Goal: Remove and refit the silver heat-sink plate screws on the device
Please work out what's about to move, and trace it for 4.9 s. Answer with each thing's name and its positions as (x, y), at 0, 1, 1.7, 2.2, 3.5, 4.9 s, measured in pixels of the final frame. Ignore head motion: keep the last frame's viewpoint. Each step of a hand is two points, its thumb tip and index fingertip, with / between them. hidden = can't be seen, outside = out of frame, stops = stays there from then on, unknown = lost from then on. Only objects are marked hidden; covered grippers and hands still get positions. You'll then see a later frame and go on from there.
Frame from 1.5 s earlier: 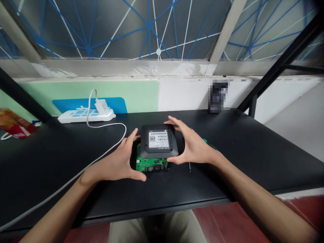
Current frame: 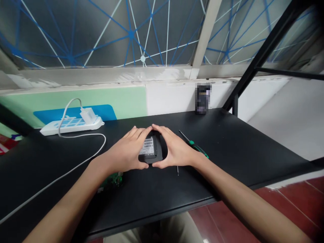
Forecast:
black device cover with silver heat-sink plate: (151, 148) (147, 139) (144, 139) (145, 141) (149, 137) (150, 136)
left hand: (149, 164)/(155, 128) (151, 160)/(144, 118) (149, 158)/(140, 120) (146, 156)/(140, 122) (144, 147)/(140, 128) (142, 146)/(138, 140)
right hand: (154, 168)/(152, 125) (151, 167)/(149, 119) (151, 165)/(152, 118) (152, 162)/(153, 120) (154, 154)/(160, 118) (155, 152)/(161, 119)

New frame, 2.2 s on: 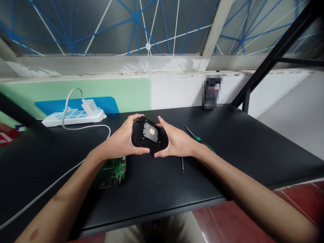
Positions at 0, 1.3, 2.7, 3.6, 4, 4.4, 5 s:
black device cover with silver heat-sink plate: (149, 135) (153, 132) (154, 131) (154, 131) (154, 130) (152, 137) (152, 154)
left hand: (149, 151)/(144, 115) (148, 142)/(144, 122) (145, 140)/(141, 134) (146, 141)/(141, 135) (145, 141)/(143, 126) (147, 151)/(144, 120) (147, 173)/(148, 136)
right hand: (156, 158)/(158, 114) (158, 149)/(165, 112) (159, 147)/(166, 113) (158, 147)/(165, 112) (159, 147)/(165, 111) (162, 154)/(163, 111) (167, 175)/(158, 122)

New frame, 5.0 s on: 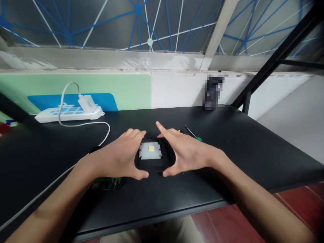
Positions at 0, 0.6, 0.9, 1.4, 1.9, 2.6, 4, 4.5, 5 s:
black device cover with silver heat-sink plate: (151, 154) (153, 164) (154, 163) (154, 163) (155, 163) stops
yellow and black screwdriver: (179, 132) (179, 132) (179, 132) (179, 132) (178, 135) (173, 128) (167, 131) stops
left hand: (146, 174)/(148, 135) (146, 188)/(148, 141) (147, 188)/(150, 140) (150, 188)/(148, 141) (148, 187)/(151, 142) (153, 188)/(155, 143) (154, 189)/(154, 143) (151, 187)/(153, 143) (150, 188)/(152, 145)
right hand: (166, 176)/(158, 121) (161, 159)/(162, 127) (177, 122)/(181, 120) (176, 126)/(182, 124) (174, 125)/(174, 119) (176, 123)/(183, 104) (173, 125)/(175, 107) (170, 126)/(175, 109) (170, 125)/(171, 112)

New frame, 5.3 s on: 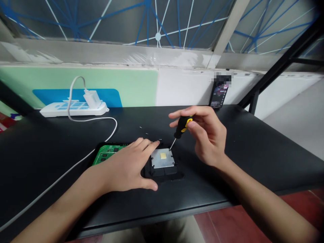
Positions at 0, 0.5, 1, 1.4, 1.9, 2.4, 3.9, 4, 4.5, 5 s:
right hand: (188, 124)/(182, 114) (174, 125)/(180, 113) (184, 122)/(180, 108) (188, 121)/(181, 110) (173, 124)/(173, 110) (187, 117)/(181, 105) (172, 125)/(175, 112) (177, 121)/(177, 109) (173, 127)/(178, 111) (189, 120)/(184, 107)

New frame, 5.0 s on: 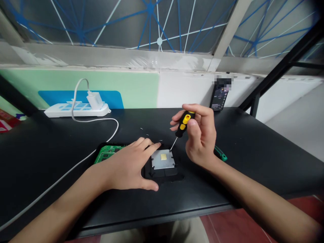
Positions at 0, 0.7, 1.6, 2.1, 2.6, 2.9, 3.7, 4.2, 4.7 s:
right hand: (190, 121)/(184, 108) (173, 127)/(183, 111) (171, 129)/(179, 113) (190, 126)/(185, 111) (171, 129)/(180, 115) (188, 124)/(185, 110) (194, 124)/(187, 110) (187, 123)/(187, 108) (175, 129)/(184, 115)

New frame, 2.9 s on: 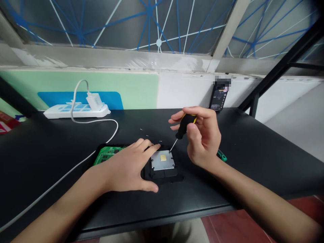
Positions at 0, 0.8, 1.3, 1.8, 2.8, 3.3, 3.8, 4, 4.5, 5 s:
yellow and black screwdriver: (181, 133) (181, 133) (180, 132) (180, 134) (179, 133) (180, 133) (182, 134) (182, 134) (180, 131) (185, 121)
right hand: (188, 125)/(184, 110) (193, 125)/(186, 111) (186, 124)/(186, 109) (175, 130)/(183, 116) (180, 125)/(184, 111) (177, 130)/(184, 116) (195, 124)/(188, 112) (182, 126)/(185, 111) (183, 125)/(185, 105) (193, 113)/(202, 94)

